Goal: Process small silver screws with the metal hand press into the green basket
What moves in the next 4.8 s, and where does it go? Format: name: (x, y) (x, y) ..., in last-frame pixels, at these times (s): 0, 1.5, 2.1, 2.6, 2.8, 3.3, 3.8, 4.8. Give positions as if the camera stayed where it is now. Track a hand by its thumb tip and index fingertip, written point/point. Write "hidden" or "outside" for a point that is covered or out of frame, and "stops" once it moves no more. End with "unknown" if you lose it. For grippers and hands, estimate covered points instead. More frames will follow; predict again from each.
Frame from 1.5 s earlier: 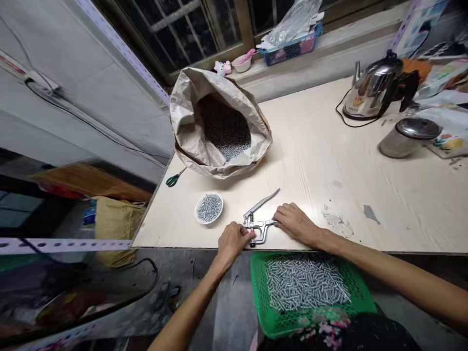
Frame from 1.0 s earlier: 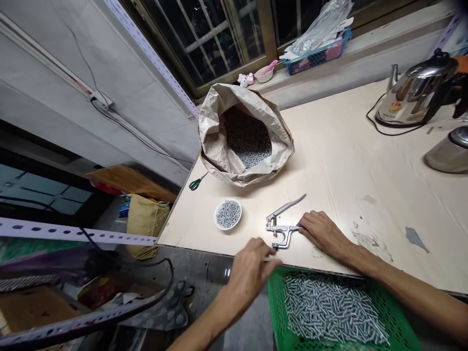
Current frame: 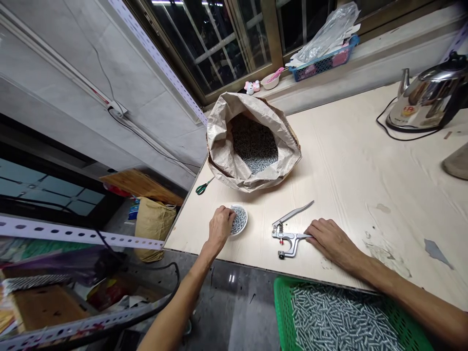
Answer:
metal hand press: (290, 234) (289, 235) (290, 234) (290, 241) (292, 243) (291, 242) (295, 242) (299, 244)
small silver screw: hidden (278, 242) (280, 246) (283, 255) (283, 257) (285, 257) (288, 257) (290, 256)
left hand: (233, 213)/(234, 216) (281, 242)/(278, 242) (284, 245)/(279, 248) (287, 258)/(277, 263) (286, 258)/(276, 264) (289, 258)/(278, 263) (289, 260)/(285, 264) (312, 278)/(320, 273)
right hand: (308, 235)/(308, 238) (309, 235)/(310, 240) (309, 233)/(312, 241) (307, 239)/(311, 244) (306, 232)/(304, 231) (297, 208)/(299, 211) (307, 244)/(306, 241) (305, 217)/(305, 223)

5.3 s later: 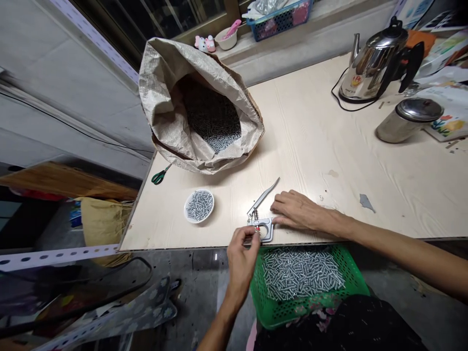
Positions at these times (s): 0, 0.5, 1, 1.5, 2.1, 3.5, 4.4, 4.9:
left hand: (257, 234)/(260, 234) (256, 235)/(256, 238) (258, 235)/(257, 240) (259, 234)/(255, 242) (260, 230)/(257, 235) (255, 227)/(251, 231) (301, 244)/(292, 218) (193, 215)/(196, 213)
right hand: (273, 220)/(276, 213) (282, 219)/(283, 226) (282, 217)/(284, 223) (284, 229)/(274, 194) (284, 222)/(275, 203) (277, 224)/(278, 221) (274, 194)/(274, 199) (278, 230)/(273, 224)

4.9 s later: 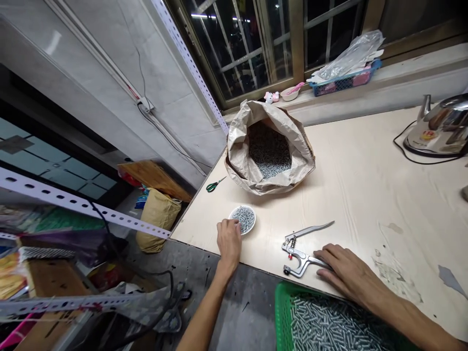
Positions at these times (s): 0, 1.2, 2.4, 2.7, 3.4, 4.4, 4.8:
small silver screw: hidden (237, 217) (259, 241) (287, 253) (289, 256) (288, 263) (288, 262)
left hand: (238, 223)/(240, 222) (238, 219)/(238, 219) (259, 240)/(259, 239) (286, 253)/(287, 253) (290, 255)/(289, 258) (291, 261)/(283, 270) (291, 260)/(282, 269)
right hand: (319, 268)/(314, 259) (318, 264)/(312, 253) (262, 218)/(256, 213) (320, 261)/(320, 258) (329, 257)/(325, 264) (320, 261)/(322, 262) (324, 271)/(313, 226)

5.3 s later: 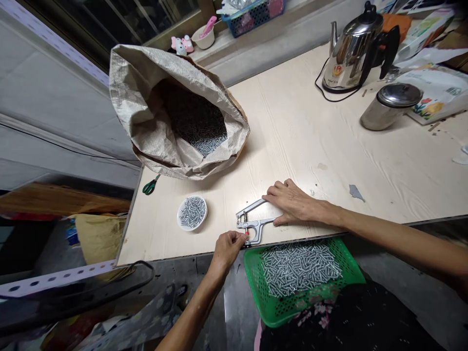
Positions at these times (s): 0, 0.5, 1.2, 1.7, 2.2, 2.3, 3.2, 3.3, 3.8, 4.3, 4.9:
metal hand press: (255, 220) (266, 215) (254, 218) (252, 219) (254, 214) (254, 215) (251, 213) (250, 216) (250, 216) (251, 221) (253, 219)
small silver screw: hidden hidden hidden hidden hidden hidden (216, 217) (231, 223) (242, 227) (245, 238) (246, 237)
left hand: (248, 234)/(245, 245) (272, 222)/(270, 201) (235, 224)/(235, 229) (241, 231)/(243, 233) (253, 249)/(257, 248) (239, 240)/(242, 235) (214, 217)/(216, 217) (229, 226)/(231, 225) (241, 227)/(243, 229) (246, 236)/(243, 244) (249, 236)/(237, 247)
right hand: (274, 224)/(269, 203) (279, 224)/(271, 205) (274, 224)/(269, 213) (270, 218)/(271, 221) (271, 215)/(272, 217) (271, 215)/(272, 218) (271, 214)/(271, 218) (271, 216)/(268, 218) (270, 216)/(271, 219) (269, 217)/(272, 222) (257, 187)/(260, 193)

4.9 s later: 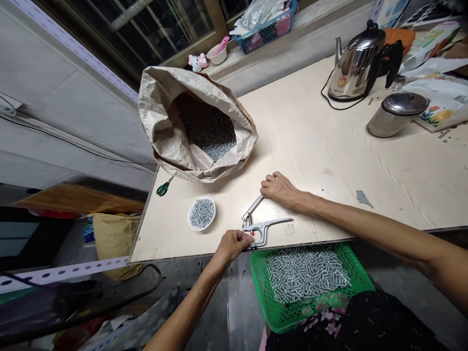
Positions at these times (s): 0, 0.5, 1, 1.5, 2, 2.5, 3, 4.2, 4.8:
metal hand press: (260, 221) (260, 223) (261, 222) (272, 215) (262, 214) (262, 221) (258, 221) stops
small silver screw: hidden hidden hidden hidden hidden hidden hidden (195, 213) (244, 231)
left hand: (257, 237)/(244, 247) (256, 237)/(249, 248) (255, 238)/(250, 248) (277, 222)/(277, 207) (277, 229)/(280, 218) (257, 228)/(255, 222) (242, 233)/(245, 236) (196, 212)/(197, 218) (245, 230)/(244, 231)
right hand: (265, 190)/(267, 196) (273, 222)/(260, 193) (281, 222)/(275, 207) (279, 221)/(276, 209) (279, 211)/(277, 201) (274, 192)/(274, 196) (275, 194)/(275, 198) (273, 196)/(273, 198) (271, 221)/(273, 225)

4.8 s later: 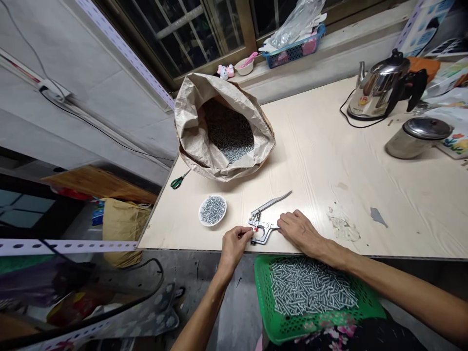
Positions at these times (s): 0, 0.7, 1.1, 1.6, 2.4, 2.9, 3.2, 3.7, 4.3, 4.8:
small silver screw: (253, 231) (256, 238) (257, 241) (256, 240) hidden hidden hidden hidden hidden hidden
left hand: (254, 230)/(253, 231) (261, 238)/(249, 246) (262, 240)/(249, 248) (259, 237)/(253, 244) (279, 227)/(281, 220) (283, 239)/(282, 232) (250, 231)/(246, 234) (247, 230)/(249, 232) (217, 219)/(218, 217) (210, 215)/(214, 216)
right hand: (280, 225)/(281, 230) (280, 226)/(282, 230) (285, 239)/(272, 205) (283, 232)/(278, 216) (286, 227)/(285, 215) (284, 199)/(285, 201) (286, 198)/(286, 203) stops

